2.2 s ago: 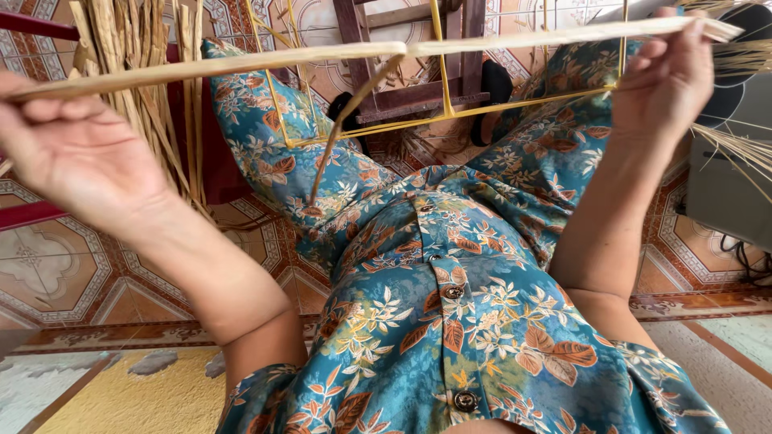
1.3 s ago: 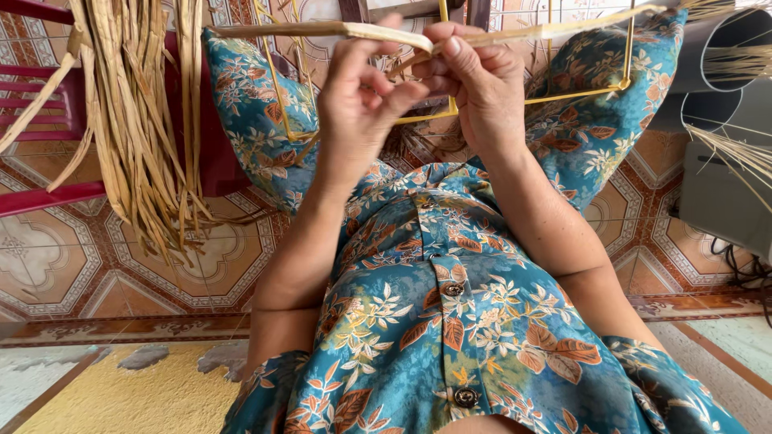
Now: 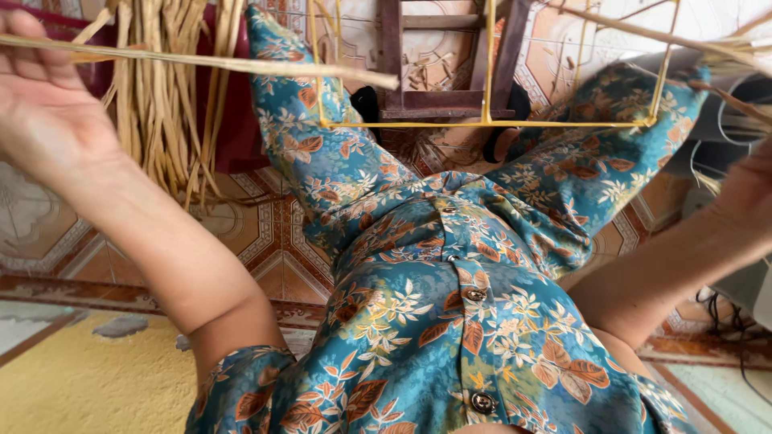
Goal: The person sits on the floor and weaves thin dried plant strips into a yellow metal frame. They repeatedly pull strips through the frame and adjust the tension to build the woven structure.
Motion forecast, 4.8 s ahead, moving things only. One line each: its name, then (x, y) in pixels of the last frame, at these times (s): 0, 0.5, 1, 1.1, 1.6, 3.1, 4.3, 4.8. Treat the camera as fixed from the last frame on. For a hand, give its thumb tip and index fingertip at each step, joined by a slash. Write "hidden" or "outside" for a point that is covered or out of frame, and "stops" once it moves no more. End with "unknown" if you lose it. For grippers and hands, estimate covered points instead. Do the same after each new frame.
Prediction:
yellow metal wire frame: (489, 66) (489, 66) (489, 66) (489, 66) (489, 66) (489, 66) (482, 81) (523, 91)
dried plant strip with thin brown tail: hidden hidden (728, 231) (726, 224) (700, 211) (459, 133) (552, 96) (627, 95)
flat dried plant strip: (205, 61) (28, 294) hidden hidden hidden hidden hidden hidden
flat dried plant strip: hidden hidden (189, 67) (193, 62) hidden (373, 71) hidden hidden
left hand: outside/(2, 23) (66, 76)/(50, 49) (172, 108)/(171, 97) (169, 99)/(172, 102) (7, 51)/(31, 67) (435, 98)/(451, 90) (287, 100)/(287, 79) (334, 98)/(353, 98)

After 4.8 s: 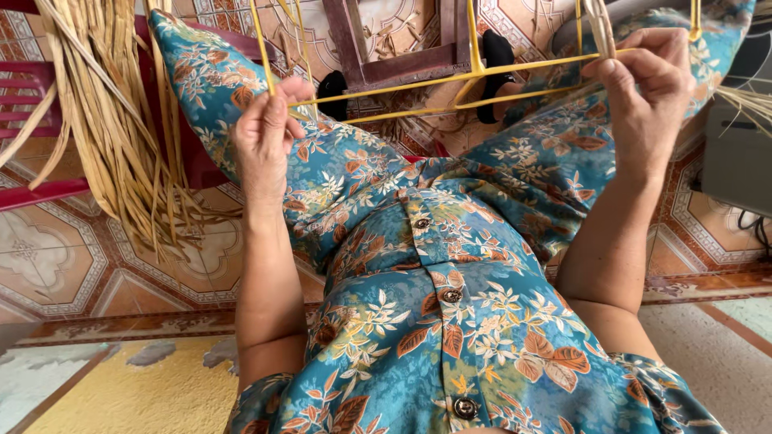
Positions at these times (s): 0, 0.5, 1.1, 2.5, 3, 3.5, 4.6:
yellow metal wire frame: (474, 48) (489, 48) (505, 42) (498, 48) (504, 46) (472, 63) (505, 34)
dried plant strip with thin brown tail: (600, 27) (643, 3) (365, 102) (354, 119) (402, 155) (343, 59) (313, 47)
left hand: (276, 99)/(299, 94) (292, 101)/(306, 86) (301, 97)/(299, 75) (308, 114)/(312, 110) (320, 104)/(315, 100) (333, 98)/(325, 84) (329, 78)/(324, 94)
right hand: (597, 70)/(592, 67) (613, 56)/(599, 54) (389, 113)/(388, 113) (384, 136)/(382, 147) (355, 108)/(342, 124) (452, 9)/(425, 48) outside

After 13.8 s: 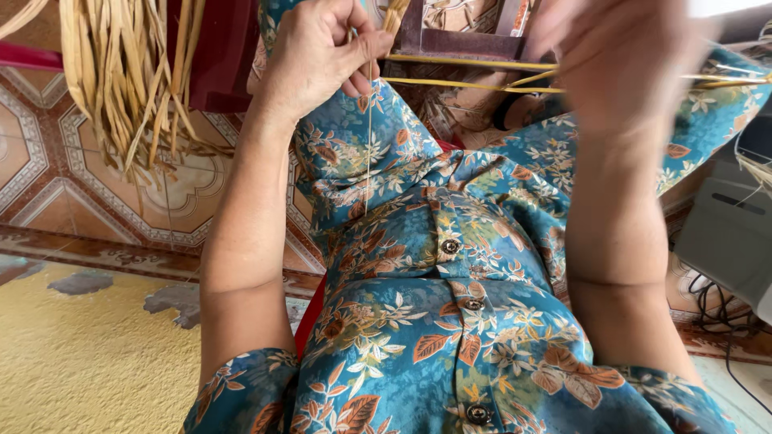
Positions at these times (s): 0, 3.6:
yellow metal wire frame: (531, 68) (588, 45)
dried plant strip with thin brown tail: (393, 17) outside
thin pale binding strand: (369, 139) (403, 147)
left hand: (389, 37)/(372, 47) (382, 21)/outside
right hand: outside/(586, 4) outside

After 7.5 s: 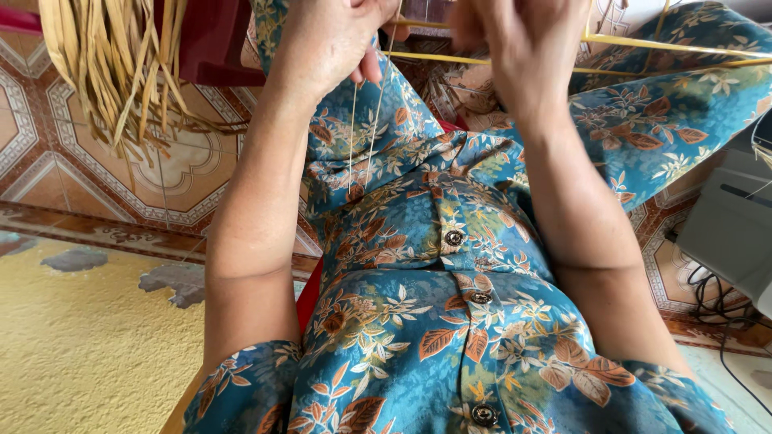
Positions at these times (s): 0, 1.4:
yellow metal wire frame: (589, 39) (657, 50)
thin pale binding strand: (375, 127) (388, 114)
left hand: outside/(394, 20) (412, 1)/(397, 20)
right hand: outside (523, 29)/(476, 39)

